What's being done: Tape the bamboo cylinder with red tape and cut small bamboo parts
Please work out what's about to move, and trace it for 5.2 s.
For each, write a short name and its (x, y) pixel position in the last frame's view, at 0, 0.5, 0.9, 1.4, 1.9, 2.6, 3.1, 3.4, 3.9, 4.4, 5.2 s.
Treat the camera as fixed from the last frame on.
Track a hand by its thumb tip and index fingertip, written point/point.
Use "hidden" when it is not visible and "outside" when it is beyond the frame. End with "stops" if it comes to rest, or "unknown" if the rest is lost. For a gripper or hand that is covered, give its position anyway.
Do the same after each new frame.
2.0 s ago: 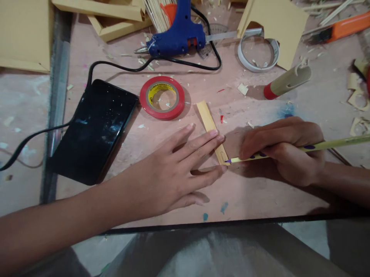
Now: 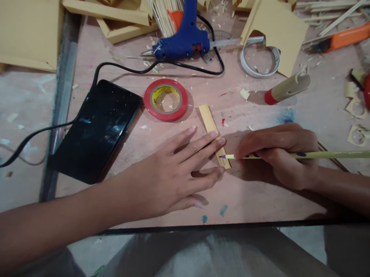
right hand: (254, 148)/(239, 162) (254, 148)/(241, 163) (254, 148)/(240, 161) (254, 150)/(241, 165) (252, 150)/(239, 164) (252, 150)/(239, 166) (253, 148)/(239, 165) (253, 150)/(239, 166) (254, 152)/(240, 168) (254, 152)/(243, 169) (254, 152)/(243, 170)

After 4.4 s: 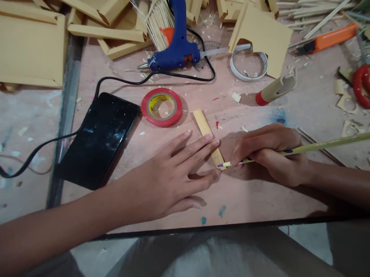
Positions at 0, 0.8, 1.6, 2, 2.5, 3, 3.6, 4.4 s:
right hand: (247, 151)/(237, 169) (247, 151)/(237, 169) (248, 146)/(237, 163) (249, 146)/(237, 162) (248, 146)/(237, 162) (247, 148)/(238, 166) (248, 149)/(240, 167) (248, 146)/(236, 161)

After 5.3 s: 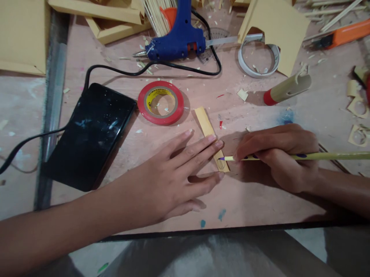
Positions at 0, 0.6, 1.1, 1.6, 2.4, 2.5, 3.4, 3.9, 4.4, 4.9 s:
yellow pen with purple tip: (301, 157) (305, 154) (298, 158) (302, 159) (361, 213) outside outside stops
long tan strip: (212, 139) (212, 139) (212, 139) (212, 139) (212, 139) (211, 143) (205, 155) (206, 152) (223, 114) (232, 141)
scissors with red and yellow handles: (368, 86) (368, 86) (368, 86) (368, 86) (368, 86) (368, 86) outside outside outside (309, 210)
left hand: (204, 207)/(217, 177) (206, 206)/(219, 177) (205, 206)/(219, 177) (206, 207)/(219, 177) (203, 181)/(216, 164) (205, 164)/(216, 161) (203, 160)/(205, 161) (209, 157)/(215, 148) (247, 138)/(227, 135) (258, 164)/(233, 181)

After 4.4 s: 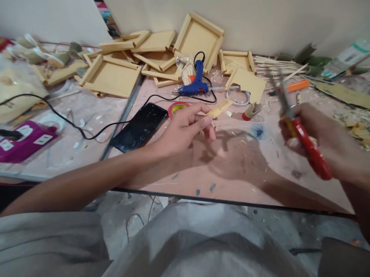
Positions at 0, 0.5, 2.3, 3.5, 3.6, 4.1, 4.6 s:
long tan strip: (212, 115) (215, 125) (214, 119) hidden hidden hidden hidden
scissors with red and yellow handles: (315, 113) (246, 150) (270, 127) (235, 110) (235, 110) (232, 107) (236, 105)
small tan piece with pen markings: hidden hidden (236, 129) (223, 123) (224, 124) (223, 126) (214, 118)
left hand: (218, 118)/(212, 121) (222, 127)/(215, 142) (213, 120)/(217, 107) (229, 135)/(218, 135) (227, 134)/(217, 135) (220, 133)/(216, 136) (219, 122)/(208, 126)

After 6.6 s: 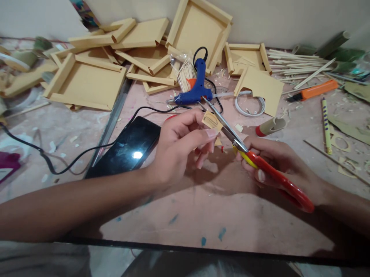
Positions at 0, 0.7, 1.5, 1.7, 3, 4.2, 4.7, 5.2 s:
scissors with red and yellow handles: (246, 152) (245, 150) (247, 150) (249, 150) (256, 143) (246, 157) (244, 154) (244, 151)
small tan piece with pen markings: (212, 122) (211, 118) (212, 121) (211, 122) (213, 138) (214, 124) (212, 123) (213, 121)
left hand: (219, 131)/(206, 139) (214, 127)/(207, 137) (210, 129)/(202, 138) (211, 131)/(203, 139) (226, 146)/(203, 155) (219, 130)/(217, 143) (216, 129)/(213, 143) (214, 123)/(212, 133)
right hand: (248, 174)/(251, 171) (243, 171)/(252, 169) (245, 169)/(251, 169) (248, 168)/(252, 169) (252, 165)/(249, 158) (243, 182)/(251, 176) (244, 181)/(249, 174) (245, 177)/(248, 172)

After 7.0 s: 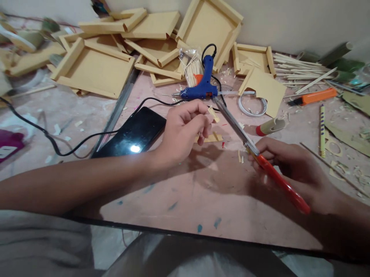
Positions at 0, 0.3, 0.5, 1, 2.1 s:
scissors with red and yellow handles: (256, 154) (269, 183) (296, 166) (289, 164) (272, 167)
small tan piece with pen markings: (213, 115) (215, 115) (226, 133) (255, 177) (252, 190)
left hand: (210, 119)/(207, 124) (213, 117)/(209, 124) (226, 136)/(220, 141) (250, 181)/(251, 189) (246, 193)/(241, 194)
right hand: (253, 177)/(256, 171) (269, 202)/(272, 199) (286, 193)/(283, 180) (263, 194)/(282, 177) (253, 194)/(269, 181)

